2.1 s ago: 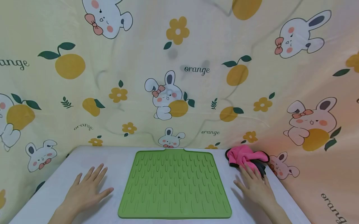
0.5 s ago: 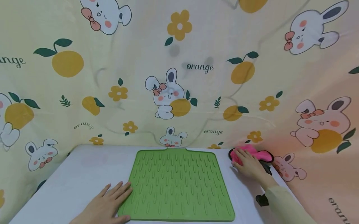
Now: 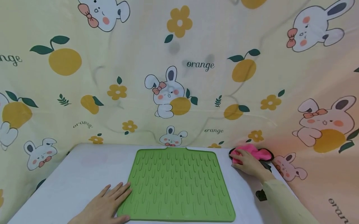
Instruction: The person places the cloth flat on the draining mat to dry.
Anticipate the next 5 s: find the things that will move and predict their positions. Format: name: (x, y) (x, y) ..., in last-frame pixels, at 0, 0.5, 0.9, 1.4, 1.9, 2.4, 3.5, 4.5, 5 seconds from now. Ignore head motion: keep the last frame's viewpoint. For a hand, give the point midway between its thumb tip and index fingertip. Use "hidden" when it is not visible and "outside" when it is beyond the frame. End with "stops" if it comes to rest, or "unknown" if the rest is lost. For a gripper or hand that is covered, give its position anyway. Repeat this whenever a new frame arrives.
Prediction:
pink cloth with black trim: (251, 156) (250, 154) (250, 154) (251, 153) (251, 153) (249, 151) (190, 159) (174, 183) (174, 188)
left hand: (135, 202) (135, 202) (135, 201) (135, 202) (135, 201) (135, 202) (134, 202) (135, 202) (149, 177)
right hand: (234, 160) (235, 158) (236, 158) (236, 159) (240, 155) (245, 146) (192, 162) (168, 204) (171, 182)

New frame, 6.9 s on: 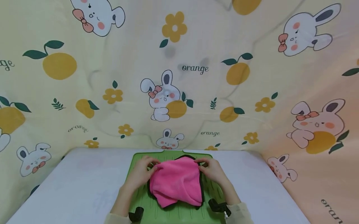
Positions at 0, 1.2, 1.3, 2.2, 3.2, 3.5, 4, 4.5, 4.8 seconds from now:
left hand: (163, 165) (154, 181) (154, 181) (150, 166) (172, 183) (174, 198) (174, 200) (166, 186) (155, 178)
right hand: (200, 165) (188, 182) (188, 183) (200, 166) (207, 185) (205, 192) (203, 196) (210, 185) (213, 183)

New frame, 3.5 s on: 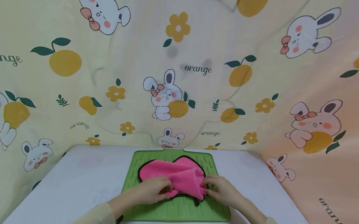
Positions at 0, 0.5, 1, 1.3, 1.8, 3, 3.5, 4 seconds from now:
pink cloth with black trim: (175, 177) (175, 177) (179, 178) (179, 179) (179, 181) (176, 180) (171, 184) (171, 186)
left hand: (174, 195) (174, 197) (166, 183) (156, 175) (154, 181) (162, 186) (149, 187) (145, 186)
right hand: (205, 190) (203, 194) (210, 183) (213, 181) (210, 187) (198, 193) (194, 200) (206, 189)

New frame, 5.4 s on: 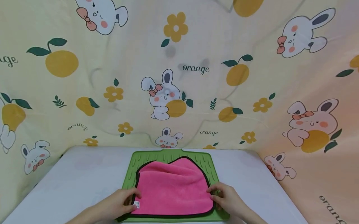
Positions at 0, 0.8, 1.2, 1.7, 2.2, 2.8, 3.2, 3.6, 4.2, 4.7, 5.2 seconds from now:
left hand: (144, 203) (141, 185) (141, 168) (144, 165) (145, 168) (149, 157) (152, 155) (147, 157) (146, 166) (147, 161) (150, 157)
right hand: (211, 195) (209, 179) (203, 167) (198, 162) (197, 164) (203, 161) (206, 164) (206, 162) (203, 164) (204, 162) (206, 160)

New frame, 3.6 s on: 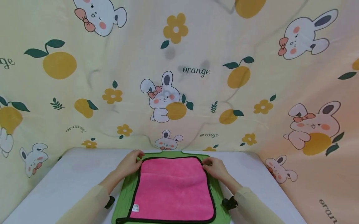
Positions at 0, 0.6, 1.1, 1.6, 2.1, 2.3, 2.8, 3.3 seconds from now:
left hand: (146, 159) (146, 168) (147, 164) (149, 159) (149, 160) (149, 161) (154, 178) (155, 188)
right hand: (206, 165) (203, 166) (205, 165) (206, 162) (206, 163) (207, 165) (207, 187) (206, 198)

